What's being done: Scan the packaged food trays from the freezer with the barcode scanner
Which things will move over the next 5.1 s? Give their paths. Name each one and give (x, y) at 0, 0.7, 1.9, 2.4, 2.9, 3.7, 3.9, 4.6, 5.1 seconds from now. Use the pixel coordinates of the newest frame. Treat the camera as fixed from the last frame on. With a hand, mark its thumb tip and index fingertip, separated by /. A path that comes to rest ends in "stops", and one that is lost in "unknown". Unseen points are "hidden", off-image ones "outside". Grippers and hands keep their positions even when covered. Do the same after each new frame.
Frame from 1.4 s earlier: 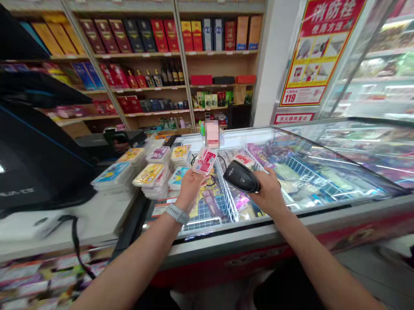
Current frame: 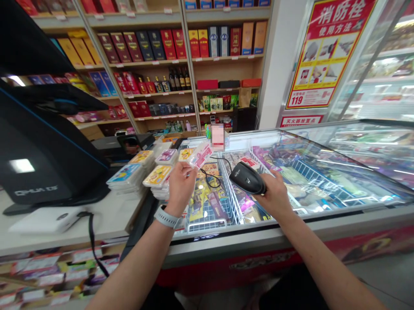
black barcode scanner: (247, 178) (248, 179) (260, 172) (258, 173) (258, 173) (256, 173) stops
red-label food tray: (200, 157) (187, 176) stops
red-label food tray: (249, 163) (249, 163) hidden hidden hidden (221, 162) (218, 166) (217, 172) (215, 165)
left hand: (198, 168)/(191, 168) (177, 187)/(182, 188) (259, 166)/(256, 161) unknown
right hand: (251, 188)/(254, 183) (251, 188)/(253, 183) (259, 183)/(264, 182) (259, 182)/(264, 180) (259, 182)/(264, 180) (256, 183)/(263, 182) stops

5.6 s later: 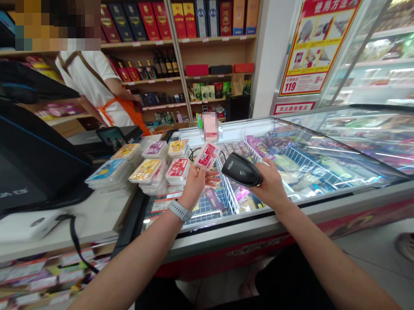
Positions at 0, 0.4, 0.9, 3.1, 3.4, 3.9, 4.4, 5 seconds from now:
black barcode scanner: (241, 170) (239, 172) (239, 173) (198, 163) (153, 165) (142, 173) (161, 154) (199, 139)
red-label food tray: (206, 156) (207, 156) (207, 157) (164, 162) (170, 162) (177, 163) (182, 163) (209, 152)
left hand: (207, 164)/(206, 165) (207, 166)/(205, 167) (207, 165)/(205, 167) (206, 176)/(206, 169) (166, 177)/(170, 178) (155, 186)/(157, 188) (167, 169)/(167, 167) (198, 154)/(199, 150)
right hand: (246, 180)/(248, 175) (244, 182)/(248, 179) (244, 181)/(246, 177) (210, 185)/(196, 163) (210, 165)/(206, 159) (181, 183)/(165, 171) (182, 166)/(182, 149) (200, 164)/(197, 163)

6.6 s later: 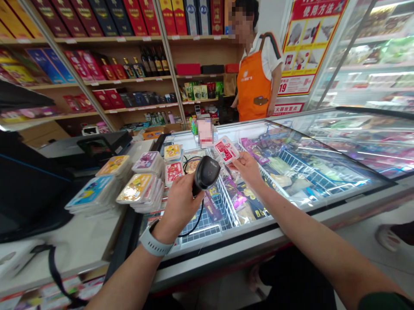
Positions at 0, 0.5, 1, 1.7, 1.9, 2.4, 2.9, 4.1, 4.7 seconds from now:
red-label food tray: (226, 151) (224, 152) (224, 153) (260, 146) (256, 149) stops
left hand: (201, 189)/(201, 180) (201, 189)/(201, 168) (202, 189)/(202, 167) (202, 190)/(201, 168) (202, 190)/(201, 167) (203, 190)/(202, 169) (202, 191)/(202, 166) (201, 187)/(202, 170) (201, 187)/(203, 171)
right hand: (231, 159)/(235, 157) (231, 158)/(233, 159) (231, 159)/(232, 159) (267, 152)/(266, 148) (263, 156)/(261, 153) unknown

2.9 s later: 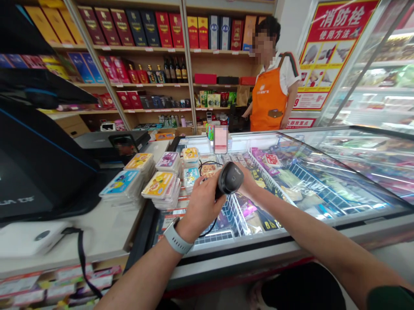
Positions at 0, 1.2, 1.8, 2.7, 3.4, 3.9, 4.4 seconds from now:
red-label food tray: hidden (243, 162) (242, 163) (272, 159) (276, 158) stops
right hand: (226, 175)/(223, 171) (248, 168)/(251, 170) (247, 169)/(250, 171) (267, 163)/(274, 158) (246, 164)/(247, 155) unknown

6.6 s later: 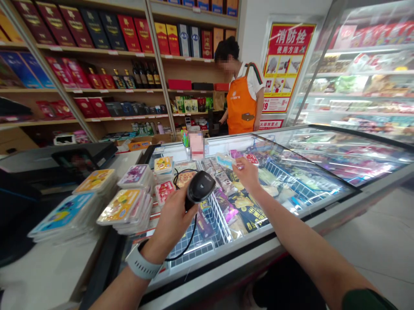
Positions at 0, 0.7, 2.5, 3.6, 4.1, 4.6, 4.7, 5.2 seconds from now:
blue-label food tray: (226, 161) (252, 159) (251, 155) (251, 155) (251, 155) (251, 155) hidden hidden
red-label food tray: (165, 191) (165, 191) hidden (214, 169) (214, 168) (228, 160) (245, 152) (252, 154)
right hand: (233, 165)/(233, 162) (247, 164)/(254, 156) (201, 178)/(199, 175) (221, 173)/(222, 170) (222, 173)/(221, 171) (235, 164)/(233, 160) (249, 156)/(248, 151) (252, 161)/(252, 159)

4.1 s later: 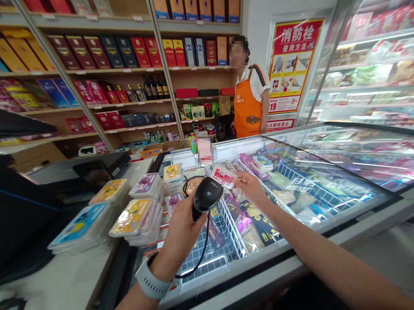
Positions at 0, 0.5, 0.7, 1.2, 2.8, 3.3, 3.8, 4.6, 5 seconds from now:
red-label food tray: (224, 176) (238, 166) (256, 157) (264, 159) stops
purple-label food tray: (175, 201) (175, 201) (175, 201) (175, 201) hidden hidden (190, 187) (224, 173) (224, 174)
left hand: (203, 210)/(202, 193) (204, 210)/(200, 189) (204, 210)/(202, 191) (205, 210)/(201, 190) (208, 216)/(207, 190) (207, 216)/(206, 190) (207, 216)/(206, 190) (206, 211)/(201, 185) (205, 211)/(202, 185)
right hand: (232, 180)/(231, 178) (245, 171)/(243, 165) (260, 161)/(258, 156) (264, 165)/(263, 164) unknown

